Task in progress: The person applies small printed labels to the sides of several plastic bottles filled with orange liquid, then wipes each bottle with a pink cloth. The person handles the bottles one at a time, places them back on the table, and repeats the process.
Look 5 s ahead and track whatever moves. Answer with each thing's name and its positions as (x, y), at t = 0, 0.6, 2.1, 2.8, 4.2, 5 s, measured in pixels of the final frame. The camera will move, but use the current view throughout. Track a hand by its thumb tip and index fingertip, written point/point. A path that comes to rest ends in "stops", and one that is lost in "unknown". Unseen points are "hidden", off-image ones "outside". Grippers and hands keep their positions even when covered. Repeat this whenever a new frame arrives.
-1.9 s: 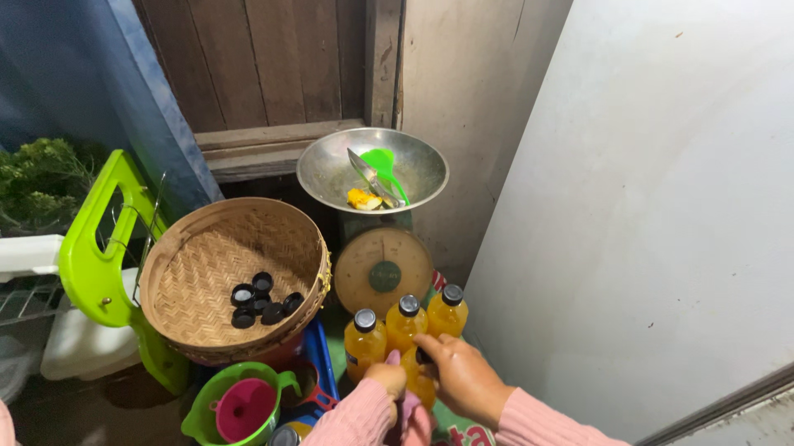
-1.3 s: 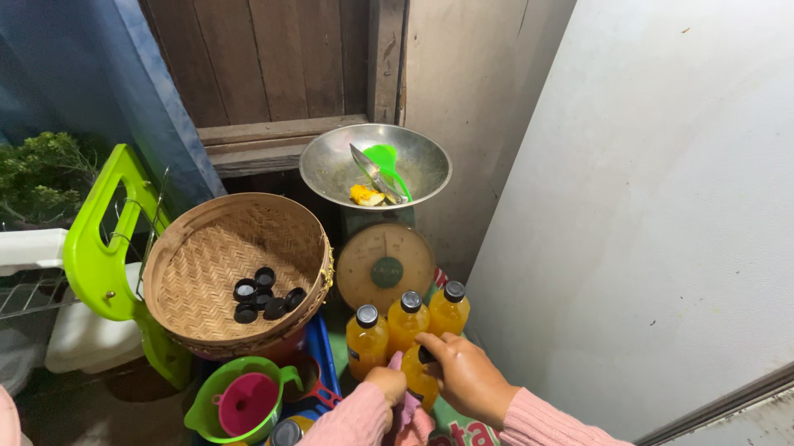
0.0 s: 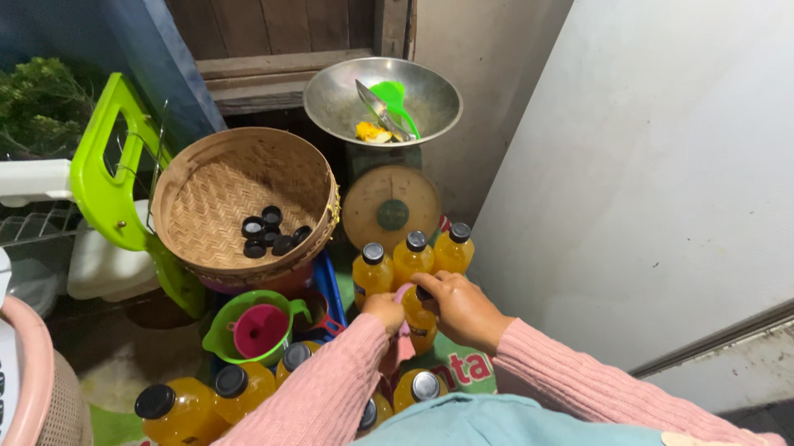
pink cloth: (401, 334) (397, 344) hidden (400, 319) (404, 315) (401, 311)
orange juice bottle with black cap: (421, 317) (419, 325) (412, 341) (416, 333) (454, 317) (463, 309)
left hand: (409, 300)/(417, 299) (405, 310)/(410, 312) (429, 304)/(425, 282) (401, 307)/(407, 307) (393, 298)/(404, 292) (393, 299)/(404, 280)
right hand: (427, 306)/(415, 280) (427, 309)/(413, 282) (422, 308)/(418, 280) (426, 306)/(422, 284) (467, 291)/(470, 266) (472, 291)/(479, 260)

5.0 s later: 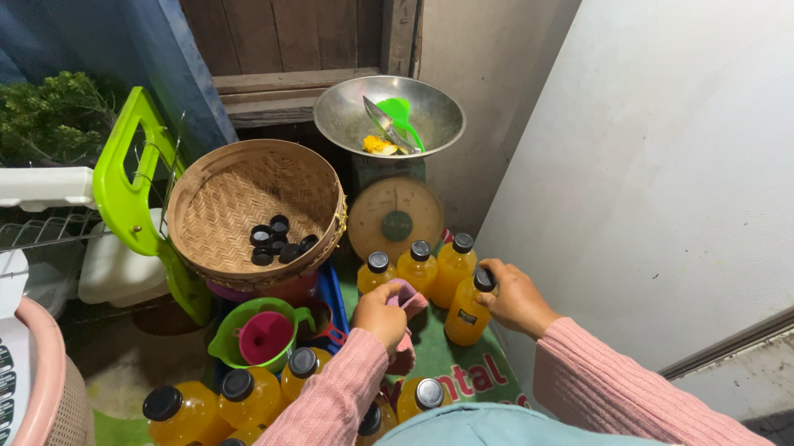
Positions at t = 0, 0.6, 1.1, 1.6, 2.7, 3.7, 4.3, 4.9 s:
pink cloth: (407, 316) (403, 302) (401, 300) (391, 323) (411, 357) (415, 341) (411, 359) (411, 357)
orange juice bottle with black cap: (469, 308) (480, 288) stops
orange juice bottle with black cap: (423, 399) (417, 396) (426, 376) (434, 318) (430, 330) stops
left hand: (400, 304)/(410, 286) (387, 299)/(406, 279) (395, 308)/(407, 299) (419, 325)/(415, 288) (417, 336)/(419, 335) (431, 308)/(432, 306) (424, 320)/(427, 316) (420, 332)/(421, 339)
right hand: (477, 297)/(483, 267) (421, 410)/(416, 382) (430, 352)/(437, 347) (426, 292)/(439, 281) (431, 316)/(433, 287) (432, 316)/(434, 292) (433, 316)/(435, 289) (433, 321)/(442, 289)

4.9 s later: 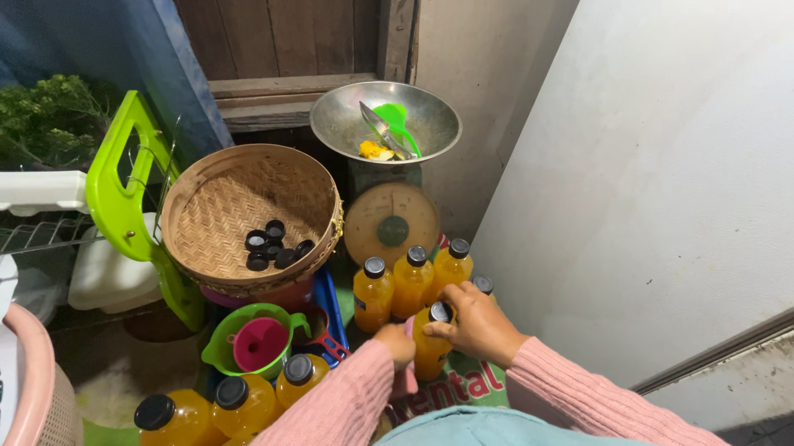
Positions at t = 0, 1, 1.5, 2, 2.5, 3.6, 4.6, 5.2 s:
pink cloth: (407, 365) (411, 352) (417, 344) (404, 376) (402, 384) (404, 361) (421, 338) (410, 298)
orange juice bottle with black cap: (431, 342) (432, 358) (435, 362) (437, 364) (436, 360) (433, 368) (439, 357) (442, 322)
left hand: (417, 340)/(417, 348) (427, 321)/(431, 323) (433, 314)/(437, 314) (426, 339)/(421, 339) (427, 345)/(431, 341) (422, 322)/(429, 322) (442, 301)/(446, 297) (429, 283)/(453, 283)
right hand: (430, 330)/(440, 298) (433, 340)/(430, 316) (430, 346)/(445, 319) (463, 353)/(435, 336) (437, 349)/(442, 319) (458, 355)/(428, 338) (443, 331)/(444, 306) (453, 253)/(454, 251)

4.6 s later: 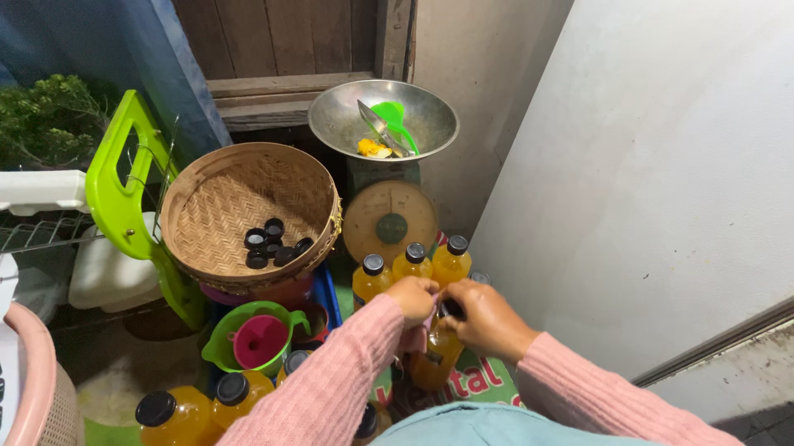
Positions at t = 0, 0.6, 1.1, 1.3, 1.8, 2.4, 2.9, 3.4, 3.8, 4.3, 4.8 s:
pink cloth: (419, 332) (407, 292) (414, 275) (404, 273) (408, 265) (417, 258) (458, 354) (452, 359) (438, 357) (383, 295) (375, 286)
orange juice bottle with black cap: (437, 351) (439, 315) (437, 317) (430, 315) (441, 291) (446, 309) (455, 260) (460, 265) (453, 269) (458, 283) (431, 305)
left hand: (439, 296)/(444, 291) (426, 276)/(451, 277) (438, 277)/(447, 267) (412, 262)/(434, 266) (419, 258)/(416, 257) (420, 252)/(432, 275) (422, 271)/(462, 291) (440, 280)/(469, 303) (423, 283)/(430, 308) (373, 255)/(373, 275) (362, 249)/(362, 268)
right hand: (440, 324)/(441, 300) (449, 246)/(451, 244) (439, 238)/(441, 235) (424, 268)/(431, 250) (429, 246)/(448, 227) (435, 263)/(449, 242) (435, 237)/(472, 196) (447, 234)/(477, 204) (432, 250)/(464, 207) (434, 260)/(468, 233) (415, 314)/(440, 271)

